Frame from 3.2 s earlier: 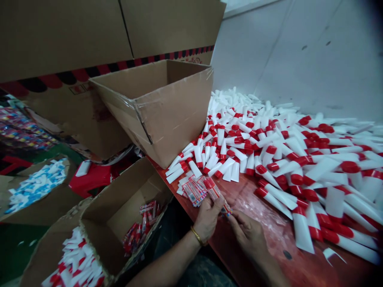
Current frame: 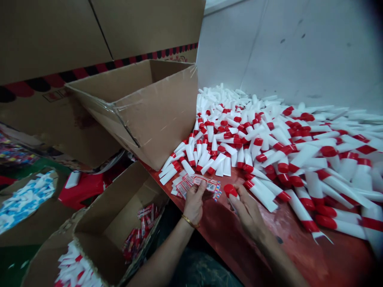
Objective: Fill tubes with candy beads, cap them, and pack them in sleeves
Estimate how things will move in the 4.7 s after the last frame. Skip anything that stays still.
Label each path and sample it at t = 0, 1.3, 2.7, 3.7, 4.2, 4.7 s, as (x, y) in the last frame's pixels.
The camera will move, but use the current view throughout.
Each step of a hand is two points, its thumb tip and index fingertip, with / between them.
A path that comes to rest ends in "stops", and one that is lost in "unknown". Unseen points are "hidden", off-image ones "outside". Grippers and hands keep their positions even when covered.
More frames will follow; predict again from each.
white tube with red cap: (234, 196) (233, 200) (236, 205) (233, 203) (236, 202) (234, 206)
printed clear plastic sleeve: (209, 187) (209, 189) (212, 191) (213, 197) (217, 199) (212, 196)
left hand: (206, 180)/(208, 185) (206, 184)/(208, 188) (215, 188)/(213, 198) (211, 179)/(215, 182) (217, 184)/(223, 193) (206, 181)/(216, 184)
right hand: (228, 197)/(226, 192) (231, 202)/(228, 194) (224, 201)/(222, 195) (224, 202)/(222, 197) (222, 203)/(222, 199) (227, 208)/(229, 195)

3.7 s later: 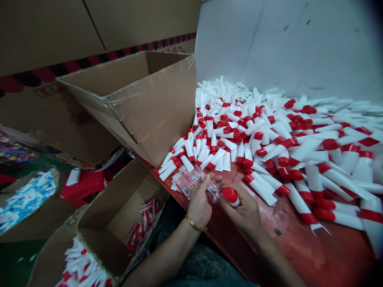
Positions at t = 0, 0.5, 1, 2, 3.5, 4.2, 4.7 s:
white tube with red cap: (232, 198) (235, 197) (234, 201) (220, 196) hidden hidden hidden
printed clear plastic sleeve: (212, 191) (216, 194) (211, 191) (198, 179) hidden hidden hidden
white tube with red cap: (260, 190) (260, 190) (260, 190) (260, 190) (254, 184) (247, 195) (249, 194)
left hand: (209, 174)/(214, 176) (216, 178)/(222, 188) (205, 177)/(215, 179) (212, 178)/(216, 180) unknown
right hand: (223, 197)/(221, 191) (222, 197)/(221, 193) (226, 202)/(228, 189) (222, 206)/(222, 196) (251, 188)/(255, 180) (247, 197)/(252, 195) (247, 196)/(251, 196)

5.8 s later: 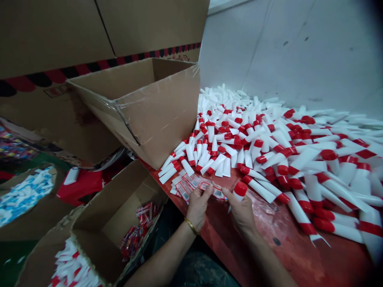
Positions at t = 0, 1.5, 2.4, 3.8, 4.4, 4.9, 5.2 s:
white tube with red cap: (239, 194) (233, 204) (217, 189) hidden hidden hidden hidden
white tube with red cap: (259, 188) (259, 188) (259, 188) (243, 191) (219, 189) (225, 186) (216, 182)
printed clear plastic sleeve: hidden hidden hidden (207, 186) (207, 186) (202, 183) (196, 180)
left hand: (212, 183)/(216, 186) (207, 182)/(207, 188) (222, 191)/(222, 193) unknown
right hand: (223, 188)/(226, 197) (232, 207)/(228, 200) (227, 207)/(223, 211) (252, 195)/(250, 189) (218, 191)/(220, 193) (213, 186)/(213, 184) (204, 182)/(206, 182)

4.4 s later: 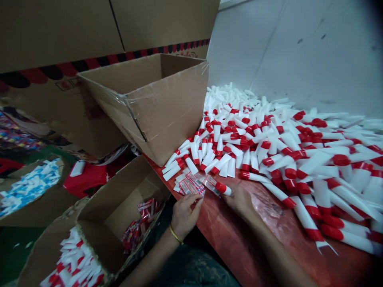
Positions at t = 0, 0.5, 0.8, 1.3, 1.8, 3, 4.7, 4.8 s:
white tube with red cap: (224, 189) (232, 187) (222, 182) (231, 175) (231, 183) (222, 197) hidden hidden
printed clear plastic sleeve: (210, 184) (207, 183) (201, 179) (211, 174) (207, 180) (204, 179) hidden hidden
white tube with red cap: (256, 178) (256, 178) (256, 178) (256, 178) (256, 178) (256, 178) (248, 178) (247, 179)
left hand: (201, 200)/(203, 198) (212, 181)/(211, 186) (203, 178)/(202, 179) (198, 178)/(193, 173) (209, 176)/(208, 184) (215, 183)/(214, 184) unknown
right hand: (223, 191)/(224, 194) (218, 186)/(218, 184) (209, 181)/(211, 181) (216, 174)/(219, 175) (216, 178)/(218, 182) (216, 197)/(220, 191) (253, 181)/(249, 173) (250, 183)/(247, 175)

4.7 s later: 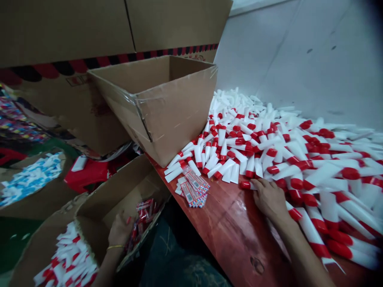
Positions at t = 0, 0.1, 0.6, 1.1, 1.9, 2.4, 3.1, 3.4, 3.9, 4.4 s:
white tube with red cap: (252, 185) (251, 186) (238, 194) (218, 181) (223, 187) (221, 196) (214, 192) (208, 189) (199, 192) (136, 209)
printed clear plastic sleeve: (195, 181) (195, 181) (198, 186) (203, 179) (203, 182) (204, 183) (193, 175) (207, 187) (199, 191) (135, 209)
white tube with red cap: (288, 207) (288, 207) (288, 207) (288, 207) (288, 207) (288, 207) (288, 207) (288, 207) (288, 207) (265, 205)
right hand: (256, 188)/(253, 179) (254, 190)/(250, 181) (237, 197)/(235, 192) (208, 182)/(209, 181) (211, 184)/(212, 186) (217, 198)/(216, 190) (223, 203)/(220, 207) (218, 202)/(216, 211) (212, 204)/(214, 212) (265, 198)/(272, 202)

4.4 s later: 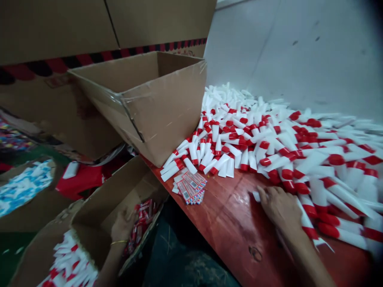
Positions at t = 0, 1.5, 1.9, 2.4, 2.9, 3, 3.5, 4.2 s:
white tube with red cap: (259, 196) (229, 181) (228, 187) (223, 195) (217, 195) (218, 195) (224, 190) (219, 199)
printed clear plastic sleeve: (193, 183) (203, 176) (204, 177) (199, 179) (198, 179) (197, 181) (203, 184) (198, 181)
left hand: (135, 208)/(132, 209) (199, 180)/(199, 188) (205, 179)/(205, 184) (198, 175)/(198, 177) (200, 178)/(200, 181) (197, 177)/(198, 179) (208, 185)/(207, 191) (201, 182)/(201, 181)
right hand: (259, 189)/(266, 193) (212, 181)/(215, 185) (211, 184)/(214, 189) (220, 197)/(216, 193) (214, 198)/(210, 194) (214, 198)/(213, 192) (218, 191)/(217, 184) (215, 203)/(215, 193)

